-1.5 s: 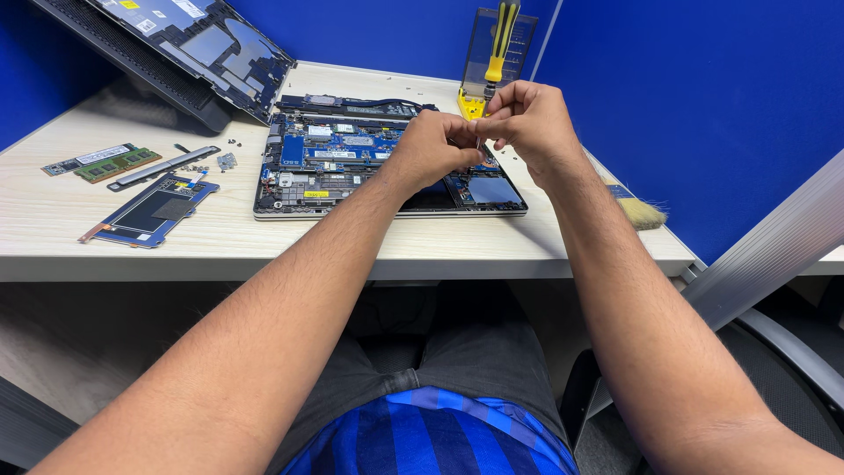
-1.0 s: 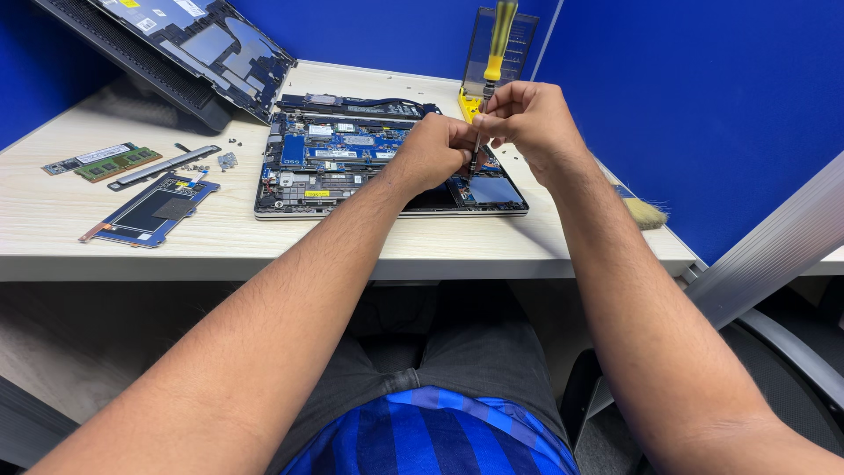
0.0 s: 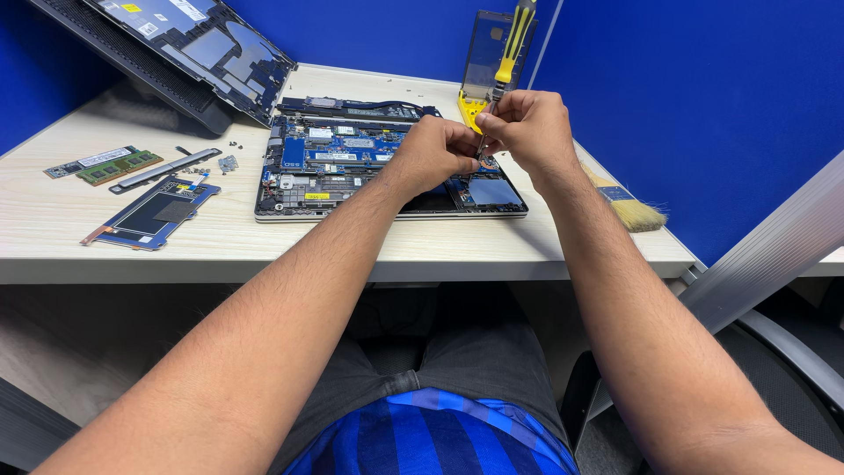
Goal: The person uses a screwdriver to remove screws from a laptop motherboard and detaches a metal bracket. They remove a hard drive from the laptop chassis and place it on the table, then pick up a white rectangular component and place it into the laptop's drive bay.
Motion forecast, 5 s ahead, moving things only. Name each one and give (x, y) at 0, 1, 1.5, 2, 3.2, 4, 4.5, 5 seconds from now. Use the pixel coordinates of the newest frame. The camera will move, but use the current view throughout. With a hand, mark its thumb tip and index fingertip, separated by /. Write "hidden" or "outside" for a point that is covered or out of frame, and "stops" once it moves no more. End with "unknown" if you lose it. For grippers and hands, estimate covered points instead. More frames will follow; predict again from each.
yellow and black screwdriver: (502, 78) (495, 79) (494, 80) (494, 79) (504, 76) (550, 84) (564, 90) (554, 129)
left hand: (476, 168)/(483, 148) (475, 163)/(480, 153) (476, 161)/(477, 155) (476, 158)/(477, 148) (470, 150)/(472, 144) (461, 184)/(457, 188) (454, 122)/(454, 136) (436, 137)/(434, 139)
right hand: (481, 117)/(487, 124) (470, 118)/(480, 120) (474, 123)/(487, 119) (480, 122)/(480, 113) (485, 106)/(488, 94) (530, 111)/(530, 103) (537, 105)/(538, 98) (523, 130)/(528, 127)

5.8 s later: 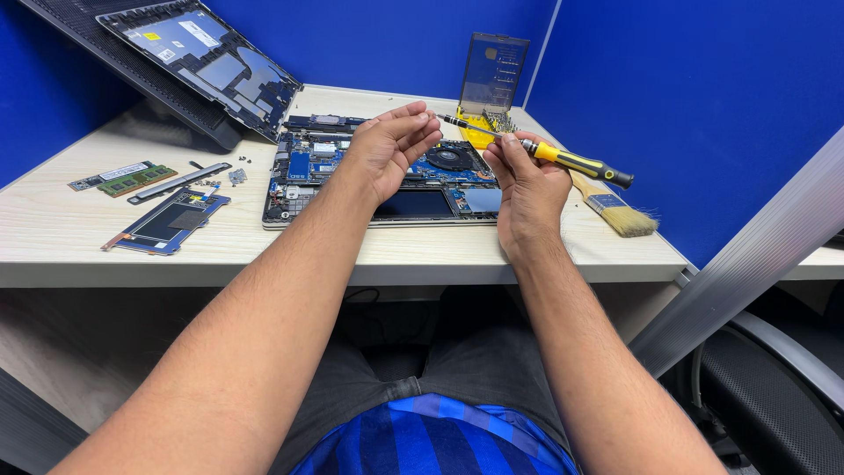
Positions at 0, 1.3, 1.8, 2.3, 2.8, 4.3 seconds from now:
yellow and black screwdriver: (541, 152) (561, 129) (555, 91) (525, 93) (526, 93) (516, 92)
left hand: (422, 117)/(423, 106) (429, 138)/(437, 124) (484, 153)/(483, 146) (504, 159)/(499, 155) (503, 162)/(500, 157) (505, 167)/(503, 161)
right hand: (510, 137)/(514, 131) (528, 122)/(530, 122) (533, 105)/(538, 115) (510, 107)/(515, 114) (510, 110)/(516, 116) (500, 128)/(505, 124)

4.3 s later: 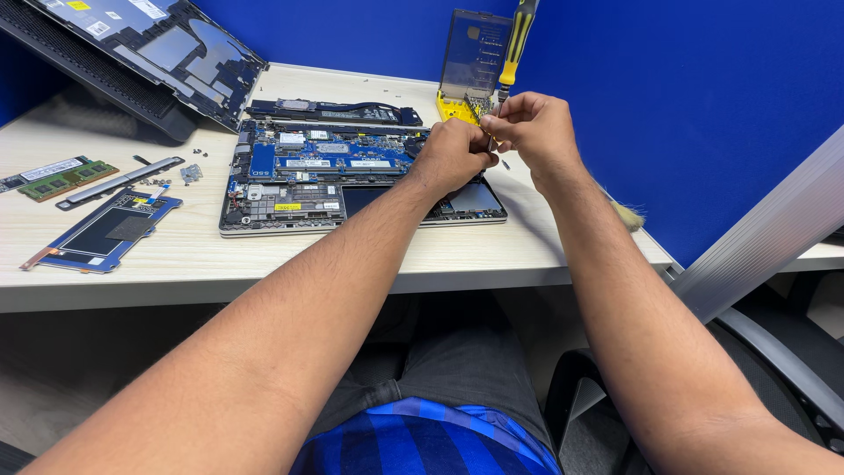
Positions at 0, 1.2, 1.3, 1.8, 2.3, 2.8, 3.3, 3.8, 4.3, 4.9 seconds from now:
yellow and black screwdriver: (506, 80) (516, 82) (510, 81) (514, 86) (469, 131) (520, 64) (517, 72) (515, 76) (509, 79) (506, 70)
right hand: (488, 120)/(493, 116) (494, 119)/(499, 116) (490, 120)/(499, 118) (518, 65)/(513, 38) (485, 90)/(458, 81) (506, 69)/(510, 50) (508, 74)/(521, 56) (505, 79)/(517, 62) (493, 83)/(516, 67) (499, 70)/(503, 65)

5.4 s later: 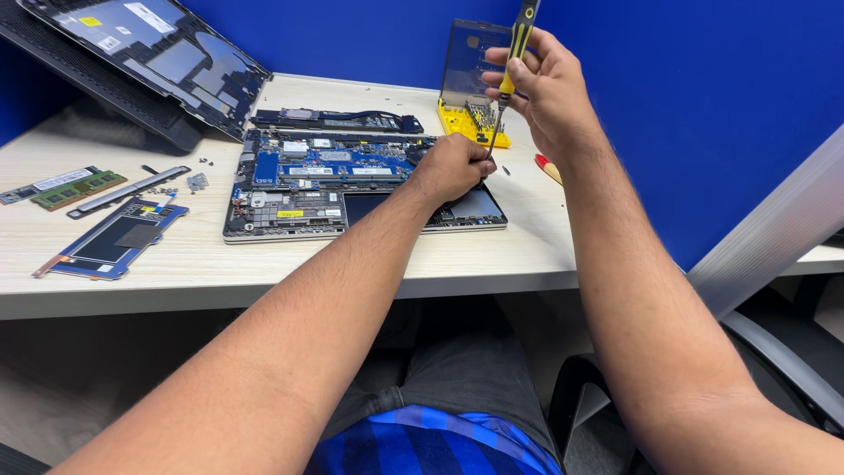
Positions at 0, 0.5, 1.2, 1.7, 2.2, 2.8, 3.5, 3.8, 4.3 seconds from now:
yellow and black screwdriver: (506, 88) (509, 90) (515, 91) (506, 87) (513, 91) (610, 75) (609, 110) (584, 105) (578, 126)
tiny dark screw: (564, 206) (564, 206) (564, 206) (564, 206) (564, 206) (564, 206) (558, 204) (515, 191) (477, 147)
left hand: (494, 167)/(489, 168) (496, 167)/(489, 172) (491, 169)/(492, 170) (493, 163)/(491, 169) (490, 163)/(493, 166) (486, 164)/(488, 162) (490, 174)/(490, 174) (489, 169)/(489, 165) (475, 165)/(467, 154)
right hand: (511, 63)/(509, 40) (504, 59)/(506, 41) (513, 58)/(514, 54) (509, 72)/(505, 57) (497, 76)/(518, 69) (620, 44)/(632, 40) (608, 85)/(626, 83) (590, 80)/(605, 82) (599, 105)/(590, 121)

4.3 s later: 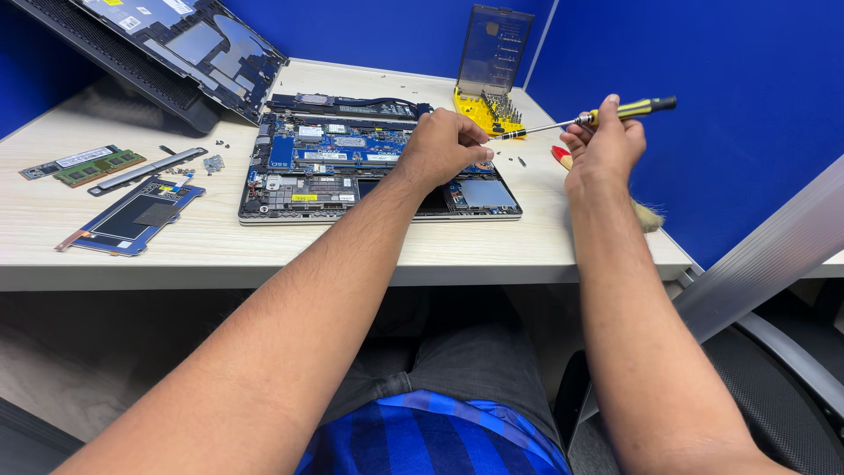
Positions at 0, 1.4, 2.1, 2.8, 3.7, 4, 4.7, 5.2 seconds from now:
yellow and black screwdriver: (593, 117) (592, 117) (586, 88) (564, 100) (562, 100) (554, 92) (547, 95) (550, 99)
tiny dark screw: (489, 137) (483, 139) (518, 195) hidden hidden hidden hidden hidden
left hand: (487, 156)/(479, 144) (482, 145)/(479, 143) (524, 162)/(521, 151) (532, 182)/(525, 175) (530, 184)/(524, 176) (525, 181)/(525, 173) (529, 178)/(533, 172) (531, 178)/(535, 168)
right hand: (616, 95)/(606, 112) (610, 98)/(606, 111) (590, 50)/(598, 54) (560, 65)/(573, 68) (557, 72)/(572, 73) (575, 44)/(588, 12) (568, 31)/(568, 19) (557, 22)/(578, 15)

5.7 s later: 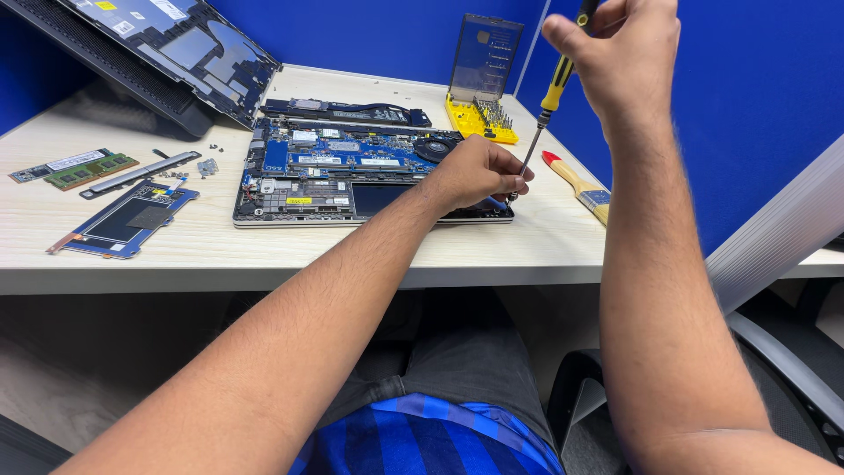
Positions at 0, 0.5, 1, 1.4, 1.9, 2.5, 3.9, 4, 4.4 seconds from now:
yellow and black screwdriver: (550, 103) (538, 102) (537, 104) (546, 107) (547, 107) (543, 104) (544, 108) (544, 105) (569, 80)
left hand: (524, 183)/(528, 177) (523, 192)/(519, 181) (520, 186)/(519, 181) (522, 187)/(522, 185) (516, 182)/(523, 183) (511, 182)/(520, 183) (493, 181)/(522, 175) (479, 163)/(508, 149) (458, 193)/(475, 193)
right hand: (556, 19)/(585, 15) (548, 34)/outside (544, 47)/outside (563, 46)/outside (557, 51)/(598, 4) (558, 50)/outside (551, 49)/outside (552, 58)/outside (581, 56)/outside

